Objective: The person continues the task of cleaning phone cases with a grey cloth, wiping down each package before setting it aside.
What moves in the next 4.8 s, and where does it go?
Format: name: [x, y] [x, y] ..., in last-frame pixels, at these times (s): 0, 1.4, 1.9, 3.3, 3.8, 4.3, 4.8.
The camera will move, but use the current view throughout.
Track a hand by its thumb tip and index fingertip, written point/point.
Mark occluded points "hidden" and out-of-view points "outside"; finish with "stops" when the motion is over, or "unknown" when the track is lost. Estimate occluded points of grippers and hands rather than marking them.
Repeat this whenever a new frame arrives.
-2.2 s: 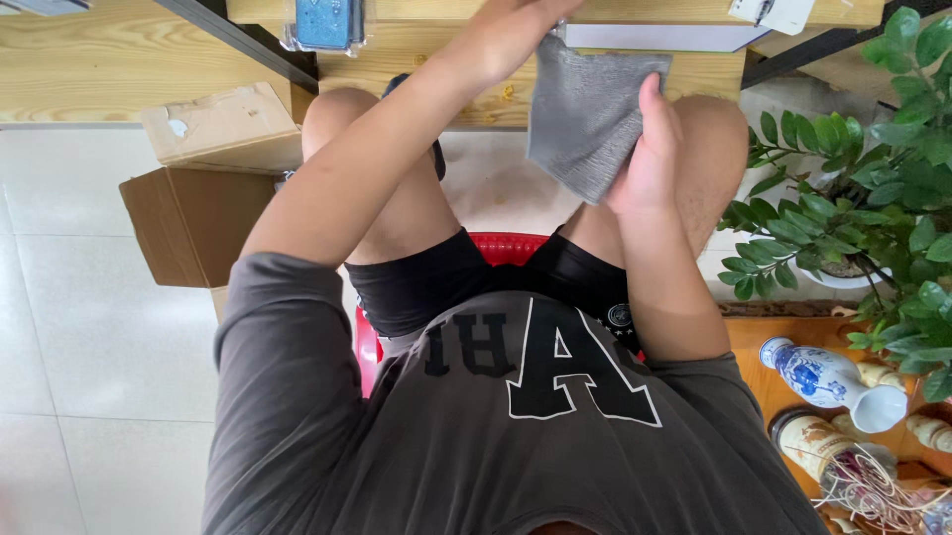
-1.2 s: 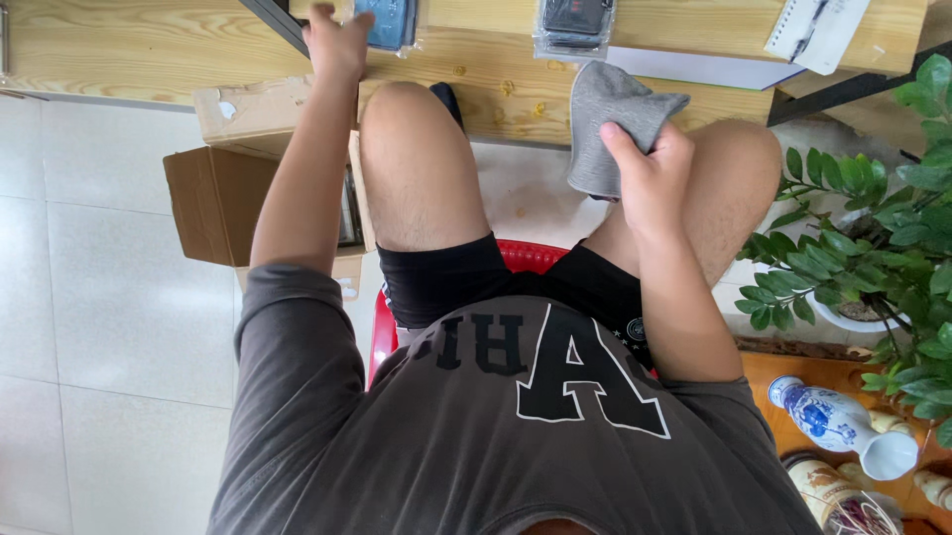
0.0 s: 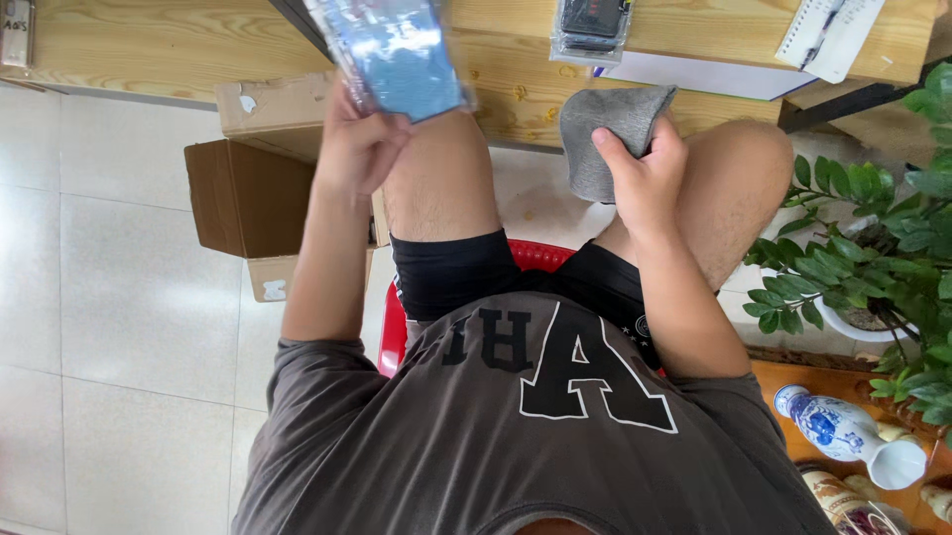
grey cloth: [607, 131] [570, 131] [564, 102] [686, 112] [535, 147] [573, 85] [589, 121]
blue phone case in clear bag: [399, 56] [606, 48] [530, 214] [554, 134] [553, 80] [546, 163] [556, 180]
left hand: [413, 134]/[393, 53] [531, 125]/[595, 82] [498, 122]/[579, 96] [521, 151]/[533, 45] [485, 116]/[528, 77] [567, 183]/[569, 119] [571, 158]/[579, 149]
right hand: [604, 139]/[617, 129] [535, 215]/[572, 127] [532, 169]/[558, 87] [765, 83]/[731, 46] [511, 215]/[515, 152] [584, 138]/[589, 77] [598, 171]/[604, 102]

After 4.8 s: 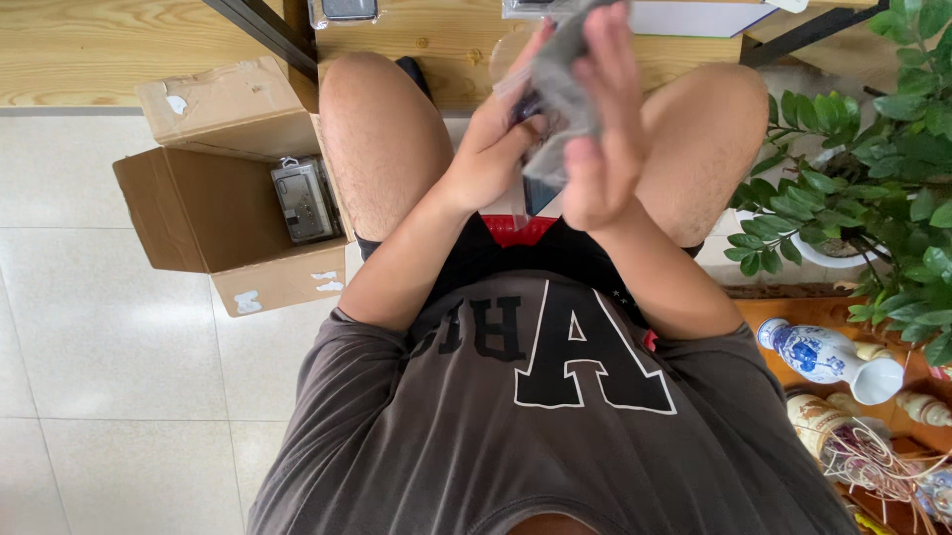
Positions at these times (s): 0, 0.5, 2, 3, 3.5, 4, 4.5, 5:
grey cloth: [562, 89] [552, 82] [632, 112] [610, 103] [618, 87] [607, 100] [677, 100] [678, 60]
blue phone case in clear bag: [533, 156] [529, 149] [512, 103] [489, 84] [531, 52] [527, 48] [581, 38] [548, 104]
left hand: [544, 130]/[552, 119] [544, 154]/[564, 94] [472, 68]/[472, 15] [417, 54]/[411, 5] [516, 101]/[501, 123] [511, 94]/[485, 141] [382, 120]/[476, 5] [545, 124]/[557, 87]
right hand: [579, 143]/[577, 66] [587, 92]/[560, 36] [659, 126]/[644, 82] [650, 90]/[630, 60] [661, 61]/[653, 21] [648, 60]/[625, 35] [700, 52]/[678, 56] [735, 35]/outside

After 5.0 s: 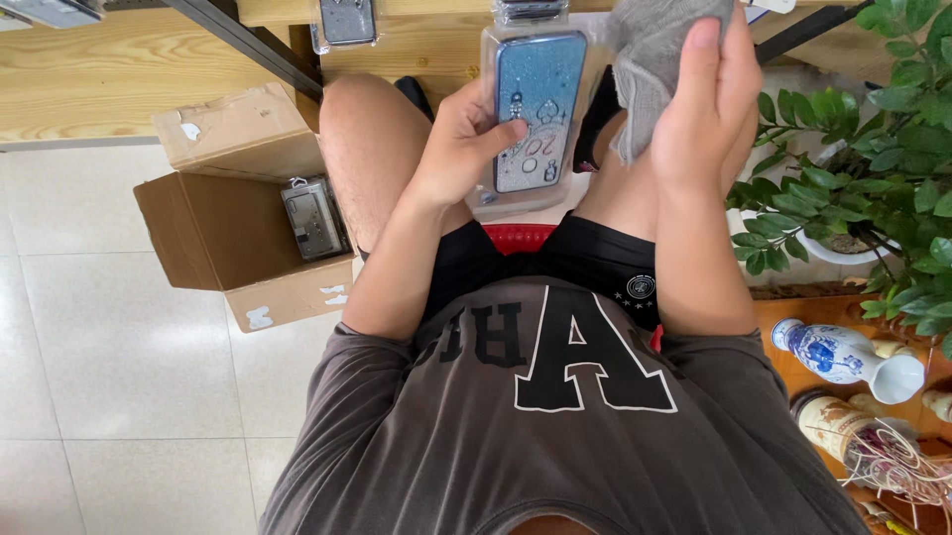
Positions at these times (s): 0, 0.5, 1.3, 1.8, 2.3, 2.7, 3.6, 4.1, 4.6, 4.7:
grey cloth: [652, 62] [553, 113] [637, 102] [614, 120] [576, 114] [566, 132] [501, 130] [538, 55] [505, 94] [501, 90]
blue phone case in clear bag: [533, 111] [494, 84] [473, 67] [532, 152] [517, 128] [511, 93] [518, 52] [523, 136] [484, 148] [454, 163]
left hand: [530, 131]/[540, 95] [494, 110]/[483, 58] [472, 85]/[486, 112] [523, 158]/[531, 183] [487, 147]/[523, 155] [485, 123]/[506, 143] [418, 99]/[518, 84] [507, 169]/[518, 50] [464, 139]/[492, 83] [433, 120]/[478, 93]
right hand: [703, 36]/[684, 1] [557, 130]/[560, 91] [751, 71]/[659, 31] [660, 101]/[643, 52] [611, 134]/[619, 129] [600, 123]/[592, 102] [467, 230]/[447, 166] [536, 66]/[528, 25] [489, 130]/[474, 62] [459, 179]/[441, 109]

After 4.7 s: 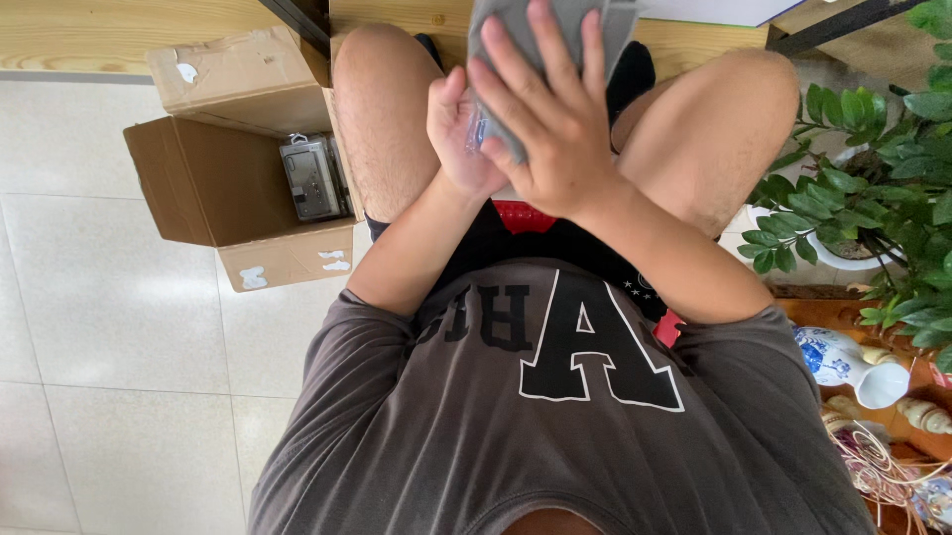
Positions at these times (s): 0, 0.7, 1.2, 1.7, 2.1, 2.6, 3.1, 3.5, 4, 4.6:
grey cloth: [543, 52] [533, 122] [643, 70] [553, 71] [629, 3] [561, 43] [604, 63] [586, 28] [559, 37] [624, 29]
blue phone case in clear bag: [479, 131] [510, 56] [519, 57] outside [567, 101] [530, 186] [552, 118] [554, 140] [533, 199] [550, 138]
left hand: [461, 80]/[514, 54] [460, 96]/[474, 9] [473, 107]/outside [484, 99]/[545, 66] [533, 163]/[549, 15] [491, 99]/[548, 66] [561, 133]/[578, 24] [546, 162]/[577, 48] [566, 149]/[580, 90] [540, 154]/outside
right hand: [486, 148]/[473, 68] [519, 198]/[505, 153] [650, 122]/[648, 88] [515, 179]/[510, 62] [637, 41]/outside [540, 141]/[519, 65] [608, 105]/[615, 19] [616, 63]/outside [574, 115]/[550, 42] [654, 30]/[623, 18]

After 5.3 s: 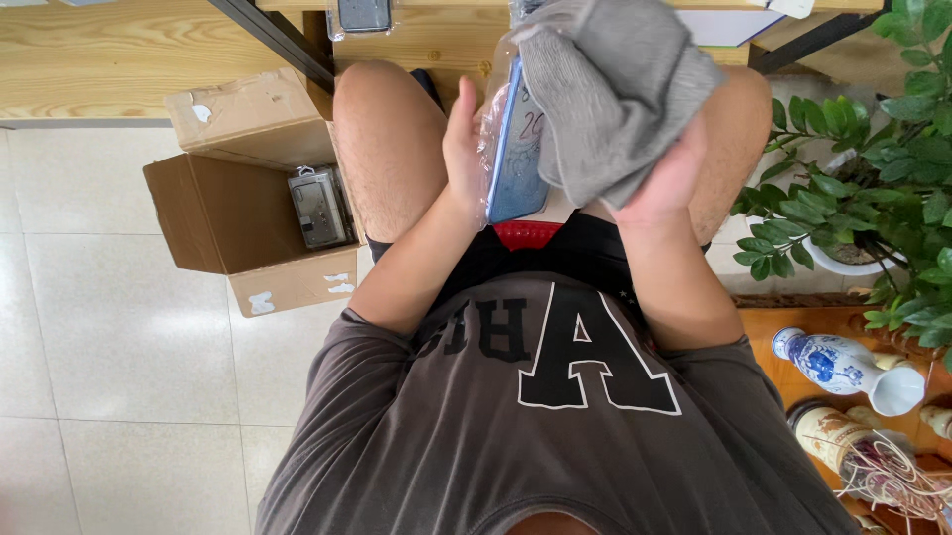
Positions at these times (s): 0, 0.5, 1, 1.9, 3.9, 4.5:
grey cloth: [613, 101] [654, 89] [781, 97] [512, 200] [574, 131] [556, 105]
blue phone case in clear bag: [516, 141] [570, 197] [547, 135] [495, 80] outside outside
left hand: [472, 88]/[539, 76] [569, 161]/[611, 135] [498, 96]/[560, 49] [471, 81]/[497, 5] outside/[553, 9] [547, 65]/[519, 62]
right hand: [681, 88]/[634, 47] [711, 76]/[665, 50] [829, 149]/[833, 78] [526, 225]/[508, 204] [620, 116]/[594, 101] [619, 99]/[574, 61]

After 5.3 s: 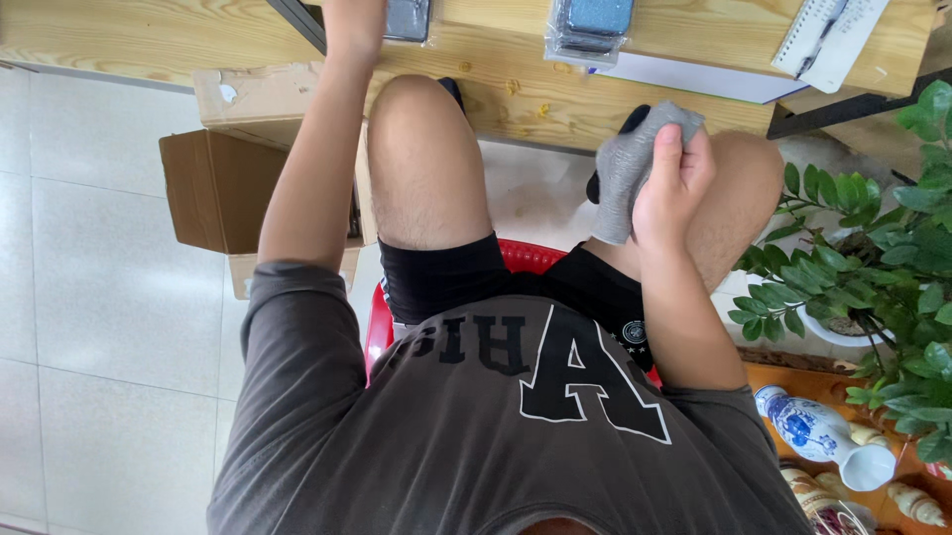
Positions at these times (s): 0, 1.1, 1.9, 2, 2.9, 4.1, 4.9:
grey cloth: [634, 160] [597, 179] [609, 180] [608, 178] [544, 109] [524, 127] [651, 138]
black glitter phone case in clear bag: [406, 19] [393, 41] [526, 86] [521, 87] [552, 212] [543, 51] [581, 144]
right hand: [676, 137]/[661, 135] [640, 149]/[627, 150] [653, 145]/[641, 150] [653, 147]/[640, 145] [534, 154]/[581, 41] [515, 160]/[547, 78] [656, 177]/[673, 97]

